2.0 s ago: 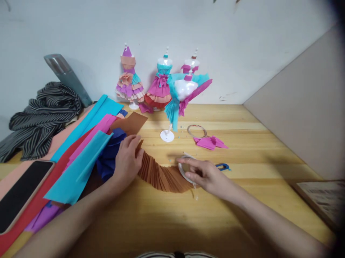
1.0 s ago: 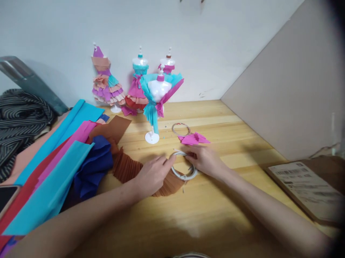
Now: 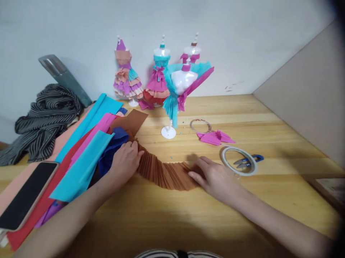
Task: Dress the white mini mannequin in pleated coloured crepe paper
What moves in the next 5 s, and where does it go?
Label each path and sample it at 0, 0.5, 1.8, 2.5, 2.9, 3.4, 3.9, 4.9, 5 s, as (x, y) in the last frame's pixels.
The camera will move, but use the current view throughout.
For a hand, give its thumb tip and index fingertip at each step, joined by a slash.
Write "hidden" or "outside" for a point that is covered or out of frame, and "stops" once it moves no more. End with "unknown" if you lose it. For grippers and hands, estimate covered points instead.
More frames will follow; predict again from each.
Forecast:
pleated brown crepe paper strip: (166, 174) (162, 174) (171, 124) (188, 127) (186, 118) (185, 130) (179, 142) (172, 162) (172, 162)
left hand: (140, 150)/(137, 149) (149, 160)/(144, 154) unknown
right hand: (193, 170)/(196, 171) (176, 175)/(179, 174) (188, 125)/(190, 124) (214, 107)/(213, 108) (209, 113)/(206, 116) (203, 123)/(203, 125) (191, 140)/(188, 134) (188, 164)/(187, 162) (190, 162)/(191, 163)

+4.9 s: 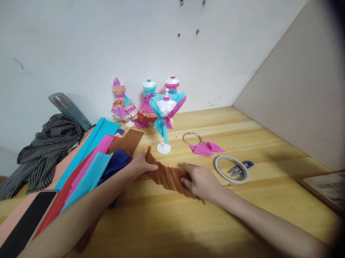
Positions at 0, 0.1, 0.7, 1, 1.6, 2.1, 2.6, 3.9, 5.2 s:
pleated brown crepe paper strip: (170, 178) (170, 178) (171, 173) (173, 164) (169, 130) (169, 130) (170, 132) (173, 124) (168, 131)
right hand: (185, 179)/(185, 177) (186, 176)/(188, 177) (179, 172)/(173, 168) (181, 163)/(181, 162) (176, 127)/(177, 127) (174, 126)/(176, 125) (177, 125)/(179, 124) (177, 120)/(176, 122) (176, 134)/(177, 129)

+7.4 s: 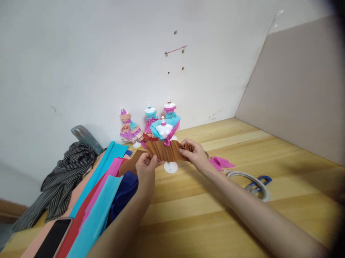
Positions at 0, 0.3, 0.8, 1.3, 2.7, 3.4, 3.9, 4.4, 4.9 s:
pleated brown crepe paper strip: (168, 151) (168, 150) (170, 151) (170, 151) (172, 149) (172, 152) (172, 152) (168, 156) (174, 185)
left hand: (159, 154)/(155, 158) (159, 152)/(155, 155) (159, 149)/(157, 153) (158, 146)/(158, 152) (166, 152)/(167, 156) (164, 147)/(160, 151) (164, 145)/(163, 150) (155, 149)/(153, 156) (163, 169)/(159, 173)
right hand: (178, 150)/(183, 150) (180, 148)/(185, 149) (178, 149)/(182, 148) (177, 150)/(181, 149) (170, 153)/(176, 154) (170, 152)/(175, 152) (170, 152)/(174, 153) (170, 157)/(172, 159) (179, 166)/(175, 166)

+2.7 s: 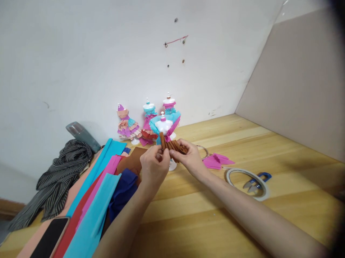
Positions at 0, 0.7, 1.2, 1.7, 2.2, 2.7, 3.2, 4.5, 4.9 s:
pleated brown crepe paper strip: (171, 146) (171, 149) (171, 150) (166, 154) (173, 184) (175, 184) (175, 192) (175, 196) (176, 197)
left hand: (165, 149)/(166, 154) (163, 144)/(159, 148) (163, 143)/(162, 148) (153, 146)/(151, 154) (161, 168)/(157, 171) (173, 172)/(168, 163) (169, 172)/(164, 174) (165, 172)/(170, 171) (165, 174)/(174, 171)
right hand: (169, 151)/(175, 152) (169, 150)/(174, 150) (169, 150)/(174, 150) (169, 155)/(171, 157) (178, 164)/(174, 164) (177, 160)/(181, 163) (178, 165)/(179, 153) (183, 164)/(185, 168) (182, 165)/(186, 170)

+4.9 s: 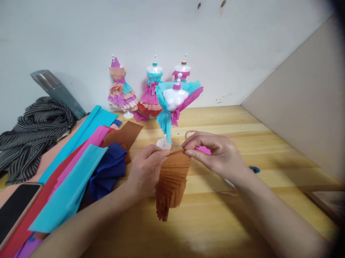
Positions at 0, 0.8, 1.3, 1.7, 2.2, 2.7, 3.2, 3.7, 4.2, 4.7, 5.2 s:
pleated brown crepe paper strip: (171, 183) (171, 181) (171, 181) (171, 182) (173, 182) (172, 183) (172, 183) (178, 186) (177, 186) (174, 181) (175, 182)
left hand: (162, 156)/(173, 154) (164, 155)/(167, 152) (162, 154)/(165, 158) (162, 155)/(164, 157) (164, 145)/(166, 154) (172, 158)/(165, 163) (171, 155)/(163, 163) (172, 156)/(173, 157) (175, 166)/(174, 153) (168, 161)/(173, 157) (171, 160)/(172, 169)
right hand: (185, 149)/(189, 155) (183, 146)/(182, 145) (184, 145)/(187, 151) (184, 148)/(189, 152) (184, 150)/(190, 154) (182, 152)/(187, 157) (183, 154)/(183, 154) (183, 150)/(186, 154) (182, 150)/(187, 154) (177, 160)/(174, 152) (179, 153)/(179, 155)

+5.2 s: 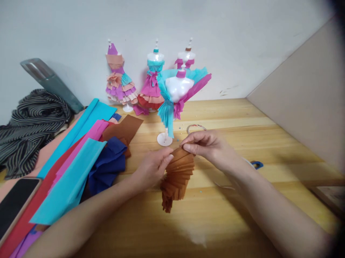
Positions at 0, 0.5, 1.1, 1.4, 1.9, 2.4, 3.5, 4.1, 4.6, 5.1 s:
pleated brown crepe paper strip: (177, 177) (176, 178) (176, 179) (175, 178) (175, 180) (180, 180) (178, 178) (163, 171) (161, 165) (188, 135)
left hand: (173, 155)/(173, 164) (175, 156)/(178, 154) (168, 158)/(179, 146) (169, 160)/(179, 144) (172, 154)/(178, 147) (179, 164)/(182, 148) (174, 160)/(178, 150) (161, 145)/(163, 154) (153, 145)/(161, 150) (158, 113)/(157, 128)
right hand: (182, 147)/(181, 150) (181, 146)/(178, 149) (185, 150)/(181, 149) (184, 148)/(185, 152) (181, 149)/(184, 152) (181, 146)/(184, 150) (182, 150)/(180, 152) (186, 201)/(167, 171) (172, 180)/(172, 185) (193, 148)/(187, 148)

